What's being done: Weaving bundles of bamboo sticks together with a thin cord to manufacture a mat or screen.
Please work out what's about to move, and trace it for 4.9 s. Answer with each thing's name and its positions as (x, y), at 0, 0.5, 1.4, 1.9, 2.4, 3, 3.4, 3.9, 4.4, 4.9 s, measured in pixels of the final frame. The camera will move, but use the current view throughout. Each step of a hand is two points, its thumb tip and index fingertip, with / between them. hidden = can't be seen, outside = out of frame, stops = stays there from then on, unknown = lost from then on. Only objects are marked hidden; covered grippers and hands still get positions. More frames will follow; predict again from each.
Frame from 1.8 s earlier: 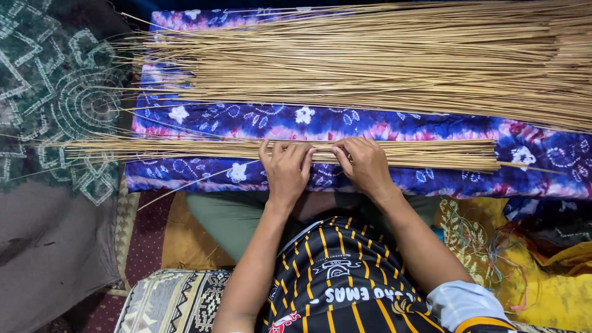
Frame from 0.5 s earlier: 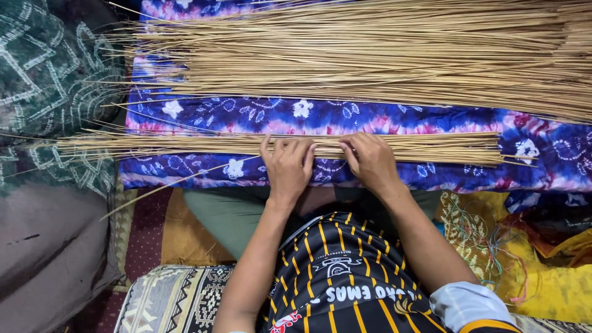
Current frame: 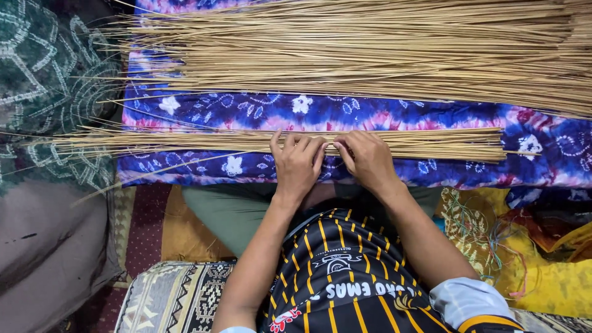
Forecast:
single thin bamboo stick: (319, 143) (311, 147) (296, 152) (295, 148) (294, 142) (287, 136) (276, 139) (270, 140) (275, 140) (282, 137)
left hand: (326, 145)/(324, 142) (327, 146)/(326, 142) (322, 149)/(321, 145) (334, 147)/(331, 142) (340, 142)/(338, 135) (355, 133)/(355, 130) (361, 128)/(362, 127) (367, 135)/(363, 134) (354, 137)/(354, 134) (358, 133)/(355, 133)
right hand: (336, 145)/(336, 143) (334, 148)/(339, 147) (357, 147)/(358, 144) (368, 145)/(368, 143) (378, 141)/(377, 138) (406, 134)/(404, 131) (420, 135)/(420, 130) (431, 137)/(430, 132) (437, 134)/(433, 132) (444, 132)/(437, 131)

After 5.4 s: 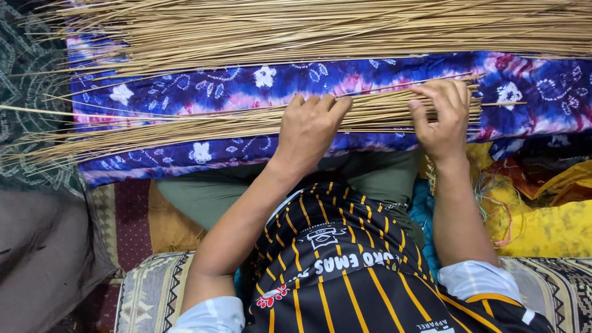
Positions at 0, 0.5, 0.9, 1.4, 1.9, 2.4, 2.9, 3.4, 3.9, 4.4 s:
single thin bamboo stick: (240, 117) (241, 135) (236, 145) (252, 140) (265, 128) (297, 125) (310, 121) (336, 114) (365, 114) (393, 131)
left hand: (340, 105)/(344, 105) (313, 129)/(301, 107) (300, 129)/(297, 127) (286, 131)/(283, 129) (278, 128)/(280, 120) (294, 125)/(297, 120) (282, 122)/(284, 118) (279, 125)/(279, 121) (275, 129)/(274, 123) (280, 128)/(281, 125)
right hand: (412, 98)/(413, 88) (432, 102)/(431, 101) (397, 115)/(403, 103) (407, 110)/(409, 107) (377, 107)/(377, 104) (350, 117)/(349, 113) (353, 113)/(351, 106) (347, 111)/(344, 108) (338, 115)/(334, 112) (308, 130)/(305, 125)

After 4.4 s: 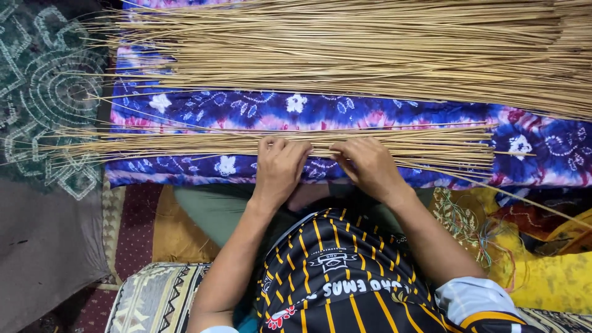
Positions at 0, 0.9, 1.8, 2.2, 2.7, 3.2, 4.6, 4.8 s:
single thin bamboo stick: (416, 165) (413, 148) (385, 143) (382, 143) (359, 146) (347, 147) stops
left hand: (310, 150)/(311, 147) (258, 154)/(256, 147) (218, 157)/(218, 154) (227, 152)/(227, 146) (214, 148)/(218, 146) (230, 144)/(237, 145) (220, 143)/(219, 137) (214, 144)/(214, 141)
right hand: (335, 155)/(333, 150) (324, 141)/(326, 143) (291, 144)/(290, 144) (272, 144)/(275, 145) (277, 138)/(279, 139) (263, 143)/(258, 142) stops

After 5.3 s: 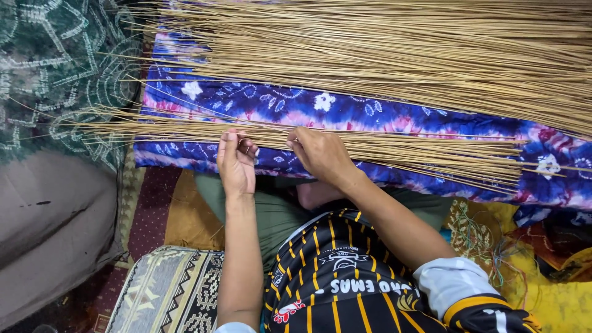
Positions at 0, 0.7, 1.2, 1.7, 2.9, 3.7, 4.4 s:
single thin bamboo stick: (375, 148) (365, 148) (353, 143) (310, 140) hidden hidden hidden
left hand: (233, 135)/(236, 130) (236, 133)/(240, 121) (206, 132)/(207, 123) (111, 126)/(105, 118) (370, 168)/(369, 133) (370, 163)/(367, 137) (367, 153)/(365, 134)
right hand: (293, 145)/(292, 141) (303, 139)/(302, 140) (318, 142)/(316, 139) (446, 151)/(446, 142) (497, 193)/(519, 181) (546, 173)/(560, 169) (542, 162)/(544, 152)

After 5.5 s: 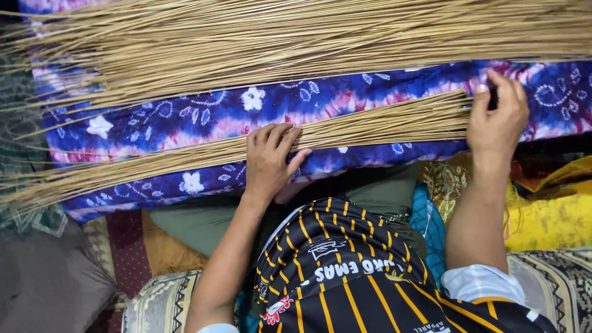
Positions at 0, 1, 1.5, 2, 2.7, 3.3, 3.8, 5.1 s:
single thin bamboo stick: hidden hidden (332, 3) (344, 11) (424, 94) (477, 102) (521, 132) (513, 130)
left hand: (310, 150)/(297, 129) (304, 148)/(292, 128) (302, 147)/(290, 129) (298, 147)/(287, 130) (192, 150)/(158, 140) (208, 175)/(214, 167) (263, 184)/(268, 174) (257, 186)/(269, 195)
right hand: (483, 87)/(484, 73) (355, 5)/(357, 1) outside outside/(392, 1) (505, 86)/(494, 90) (394, 117)/(398, 114) (275, 179)/(272, 174) (268, 190)/(269, 186)

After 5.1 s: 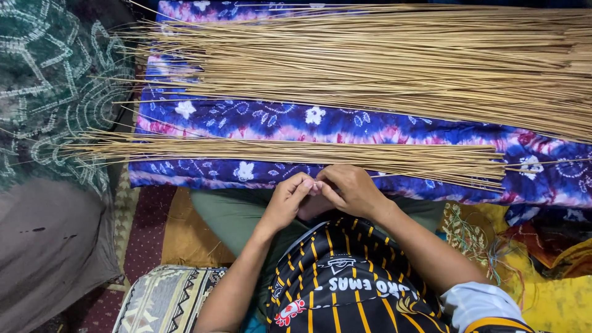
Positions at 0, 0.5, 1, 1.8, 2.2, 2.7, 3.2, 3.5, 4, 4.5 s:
single thin bamboo stick: (541, 163) (540, 162) (538, 163) (516, 163) (510, 160) (497, 157) (489, 161) (483, 163) (472, 164) (460, 164)
left hand: (311, 179)/(317, 190) (313, 181)/(317, 192) (312, 183)/(320, 194) (305, 175)/(313, 176) (314, 179)/(321, 172) (317, 177)/(321, 168) (317, 175)/(320, 166) (314, 174)/(318, 168) (319, 174)/(322, 168) (323, 172)/(323, 165)
right hand: (319, 184)/(319, 182) (319, 185)/(326, 186) (323, 186)/(328, 186) (330, 176)/(333, 177) (328, 174)/(334, 176) (326, 170)/(333, 174) (329, 170)/(335, 173) stops

